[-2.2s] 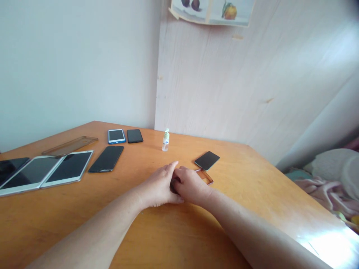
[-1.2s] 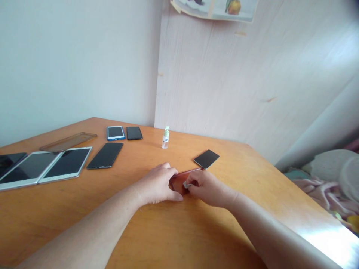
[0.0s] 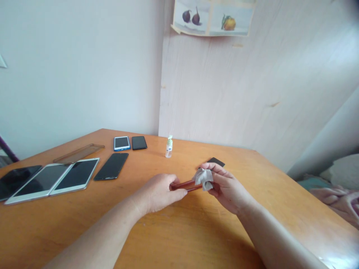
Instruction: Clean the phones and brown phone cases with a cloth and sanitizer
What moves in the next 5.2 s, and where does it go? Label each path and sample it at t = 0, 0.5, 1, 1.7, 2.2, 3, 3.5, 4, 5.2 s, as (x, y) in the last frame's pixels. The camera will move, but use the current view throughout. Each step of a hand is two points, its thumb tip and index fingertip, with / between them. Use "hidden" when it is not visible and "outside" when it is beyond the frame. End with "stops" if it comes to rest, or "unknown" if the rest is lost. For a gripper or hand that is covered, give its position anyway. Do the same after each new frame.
translucent reddish-brown phone case: (189, 185) (182, 173) (194, 185) (197, 181) (198, 180) (191, 180) (189, 182) (189, 181) (188, 192)
small grey cleaning cloth: (204, 179) (207, 178) (210, 172) (191, 187) (191, 190) (188, 176) (189, 181) (193, 178) (191, 193)
left hand: (185, 191)/(180, 193) (176, 169)/(175, 182) (181, 177)/(178, 190) (189, 188)/(187, 193) (188, 187)/(186, 191) (181, 179)/(181, 183) (180, 180)/(179, 184) (181, 180)/(180, 183) (192, 193)/(192, 195)
right hand: (206, 176)/(204, 171) (211, 172)/(209, 171) (213, 167)/(211, 168) (196, 185)/(186, 179) (197, 187)/(186, 176) (196, 197)/(185, 179) (196, 199)/(186, 181) (197, 198)/(188, 179) (197, 187)/(190, 187)

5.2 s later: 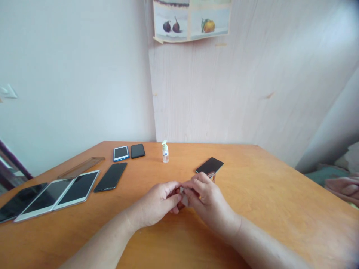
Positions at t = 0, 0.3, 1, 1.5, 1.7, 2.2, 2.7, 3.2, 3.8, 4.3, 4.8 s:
translucent reddish-brown phone case: (182, 197) (192, 191) (188, 191) (192, 185) (191, 186) (190, 189) (190, 190) (189, 188) (187, 173) (185, 172) (183, 181)
small grey cleaning cloth: (184, 197) (208, 179) (194, 191) (182, 211) (186, 200) (203, 184) (197, 191) (191, 197) (212, 171) (210, 171) (204, 180)
left hand: (185, 197)/(187, 199) (182, 194)/(185, 193) (181, 184)/(183, 191) (180, 187)/(183, 195) (180, 187)/(182, 196) (180, 187)/(182, 195) (179, 188)/(181, 194) (178, 187)/(181, 192) (170, 177)/(173, 177) (178, 182)/(175, 171) (182, 203)/(177, 171)
right hand: (190, 190)/(183, 190) (211, 172)/(208, 173) (196, 185)/(193, 184) (191, 209)/(183, 214) (194, 200)/(187, 204) (205, 185)/(203, 185) (202, 188)/(200, 189) (198, 195)/(196, 196) (215, 163)/(211, 162) (211, 164)/(209, 166) (204, 169)/(203, 177)

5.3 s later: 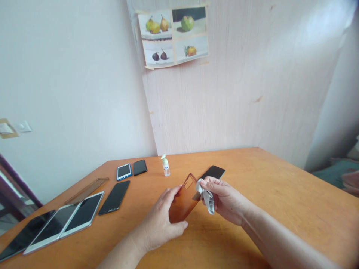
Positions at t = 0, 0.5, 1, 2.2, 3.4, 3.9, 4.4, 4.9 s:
translucent reddish-brown phone case: (185, 199) (195, 208) (184, 201) (180, 207) (183, 213) (184, 212) (184, 212) (186, 218)
small grey cleaning cloth: (206, 197) (211, 186) (203, 185) (200, 216) (200, 200) (203, 200) (209, 199) (200, 203)
left hand: (183, 224)/(182, 188) (184, 231)/(188, 193) (185, 218)/(180, 193) (169, 195)/(170, 192) (181, 235)/(176, 198) (182, 234)/(177, 201) (183, 234)/(179, 204) (185, 239)/(182, 205)
right hand: (202, 182)/(207, 191) (208, 175)/(210, 181) (206, 184)/(205, 181) (209, 218)/(208, 220) (203, 201)/(202, 201) (205, 200)/(206, 204) (208, 198)/(212, 203) (201, 204)/(201, 208)

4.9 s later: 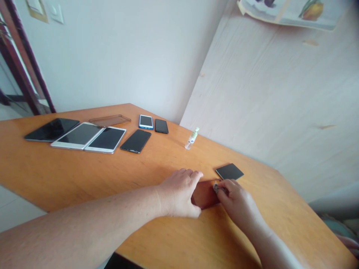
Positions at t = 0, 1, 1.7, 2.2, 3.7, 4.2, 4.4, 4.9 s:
small grey cleaning cloth: (217, 188) (210, 182) (215, 183) (226, 189) (225, 189) (221, 187) (209, 189) (221, 187)
left hand: (197, 209)/(202, 181) (198, 214)/(205, 165) (197, 212)/(204, 169) (197, 212)/(203, 170) (195, 204)/(202, 177) (196, 205)/(201, 178) (196, 205)/(202, 178) (194, 203)/(200, 179)
right hand: (217, 190)/(215, 193) (214, 185)/(205, 183) (219, 186)/(212, 185) (228, 192)/(227, 196) (226, 189)/(224, 193) (222, 188)/(220, 192) (214, 192)/(210, 193) (223, 191)/(219, 191)

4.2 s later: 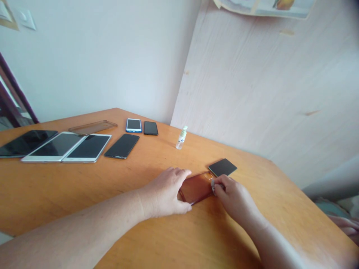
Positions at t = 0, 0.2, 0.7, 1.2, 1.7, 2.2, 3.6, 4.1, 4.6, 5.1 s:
translucent reddish-brown phone case: (196, 188) (195, 188) (197, 188) (202, 181) (201, 177) (200, 174) (200, 166) (210, 169) (201, 178) (201, 178)
small grey cleaning cloth: (213, 185) (201, 188) (213, 184) (224, 174) (219, 171) (221, 171) (205, 206) stops
left hand: (188, 207)/(192, 177) (188, 206)/(193, 178) (186, 204)/(191, 179) (190, 192)/(189, 188) (192, 184)/(194, 182) (186, 173)/(186, 174) (182, 168)/(183, 166) (201, 189)/(198, 184) (196, 178)/(191, 181) (198, 171)/(190, 177)
right hand: (215, 186)/(213, 189) (207, 191)/(203, 192) (216, 188)/(212, 188) (225, 178)/(222, 180) (216, 175)/(213, 174) (221, 173)/(217, 171) (209, 180)/(210, 188) (216, 172)/(215, 182) (212, 176)/(209, 185) (218, 175)/(209, 184)

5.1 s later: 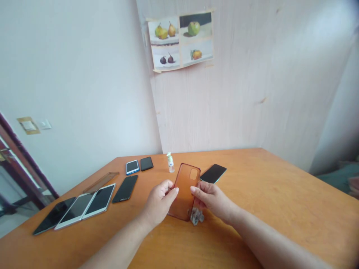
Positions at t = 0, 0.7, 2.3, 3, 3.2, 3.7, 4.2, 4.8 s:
translucent reddish-brown phone case: (184, 192) (188, 165) hidden (190, 171) (189, 174) (179, 168) (187, 171) (190, 177)
black smartphone: (213, 174) (213, 174) (215, 179) (208, 187) (206, 187) (198, 169) (205, 169) (225, 156)
left hand: (180, 188)/(176, 195) (186, 169)/(187, 172) unknown
right hand: (193, 185)/(194, 195) (194, 192)/(188, 187) (214, 174)/(213, 175) (209, 178)/(207, 179) (208, 176)/(206, 178) (199, 185)/(197, 181) (205, 173)/(200, 175) (229, 157)/(227, 159)

